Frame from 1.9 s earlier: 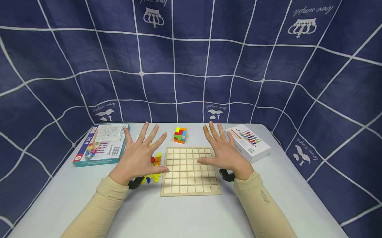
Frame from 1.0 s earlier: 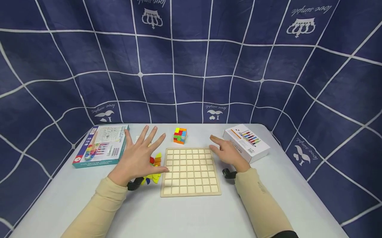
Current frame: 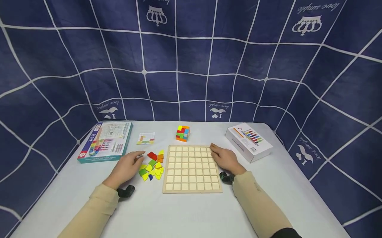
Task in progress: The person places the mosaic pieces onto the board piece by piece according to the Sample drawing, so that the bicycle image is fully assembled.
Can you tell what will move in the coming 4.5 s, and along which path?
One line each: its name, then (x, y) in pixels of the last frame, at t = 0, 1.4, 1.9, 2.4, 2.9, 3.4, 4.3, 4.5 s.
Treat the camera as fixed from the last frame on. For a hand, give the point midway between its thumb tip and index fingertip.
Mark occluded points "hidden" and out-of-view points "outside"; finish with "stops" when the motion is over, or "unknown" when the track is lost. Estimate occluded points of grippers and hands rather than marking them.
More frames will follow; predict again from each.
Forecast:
left hand: (141, 157) (157, 167) (154, 166) (156, 168) stops

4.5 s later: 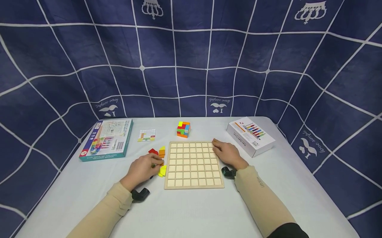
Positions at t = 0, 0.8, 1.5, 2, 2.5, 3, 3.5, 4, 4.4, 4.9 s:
orange square mosaic tile: (162, 157) (164, 160) (181, 156) stops
left hand: (159, 167) (160, 164) (178, 158) (178, 157) (178, 157) (171, 148) (160, 149) stops

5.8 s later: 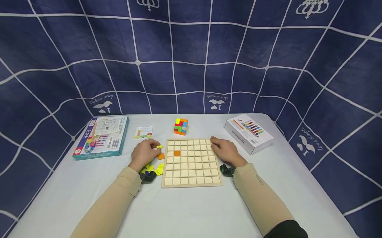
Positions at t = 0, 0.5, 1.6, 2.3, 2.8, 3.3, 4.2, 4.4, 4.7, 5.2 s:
yellow mosaic tile: (159, 147) (160, 147) (178, 155) (184, 154) stops
left hand: (156, 150) (157, 150) (176, 157) (182, 155) (182, 155) (181, 151) (156, 157) stops

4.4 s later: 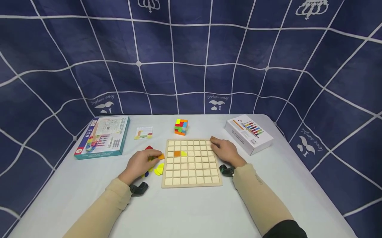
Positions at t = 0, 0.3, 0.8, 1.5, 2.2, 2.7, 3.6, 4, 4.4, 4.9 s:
orange square mosaic tile: (161, 157) (161, 157) (159, 157) (165, 157) (179, 162) (178, 161) stops
left hand: (157, 159) (157, 160) (155, 159) (162, 160) (175, 165) (175, 164) (171, 162) (152, 156) stops

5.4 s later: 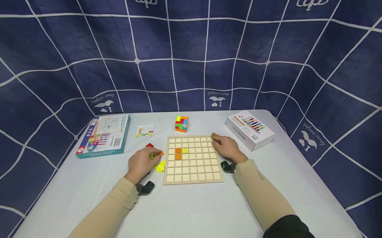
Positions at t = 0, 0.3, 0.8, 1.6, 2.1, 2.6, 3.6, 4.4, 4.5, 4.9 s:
orange square mosaic tile: (161, 153) (162, 151) (178, 165) stops
yellow mosaic tile: (162, 164) (162, 164) (162, 164) (162, 164) (162, 164) (162, 165) (162, 164) (170, 172) stops
left hand: (157, 156) (160, 155) (175, 169) (175, 166) (157, 163) (159, 169) (160, 168) (168, 175) stops

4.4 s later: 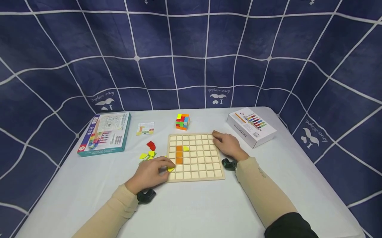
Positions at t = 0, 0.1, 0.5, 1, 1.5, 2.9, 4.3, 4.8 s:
left hand: (169, 173) (170, 173) (170, 172) (170, 173) (155, 163) (158, 165) (163, 162) (161, 163)

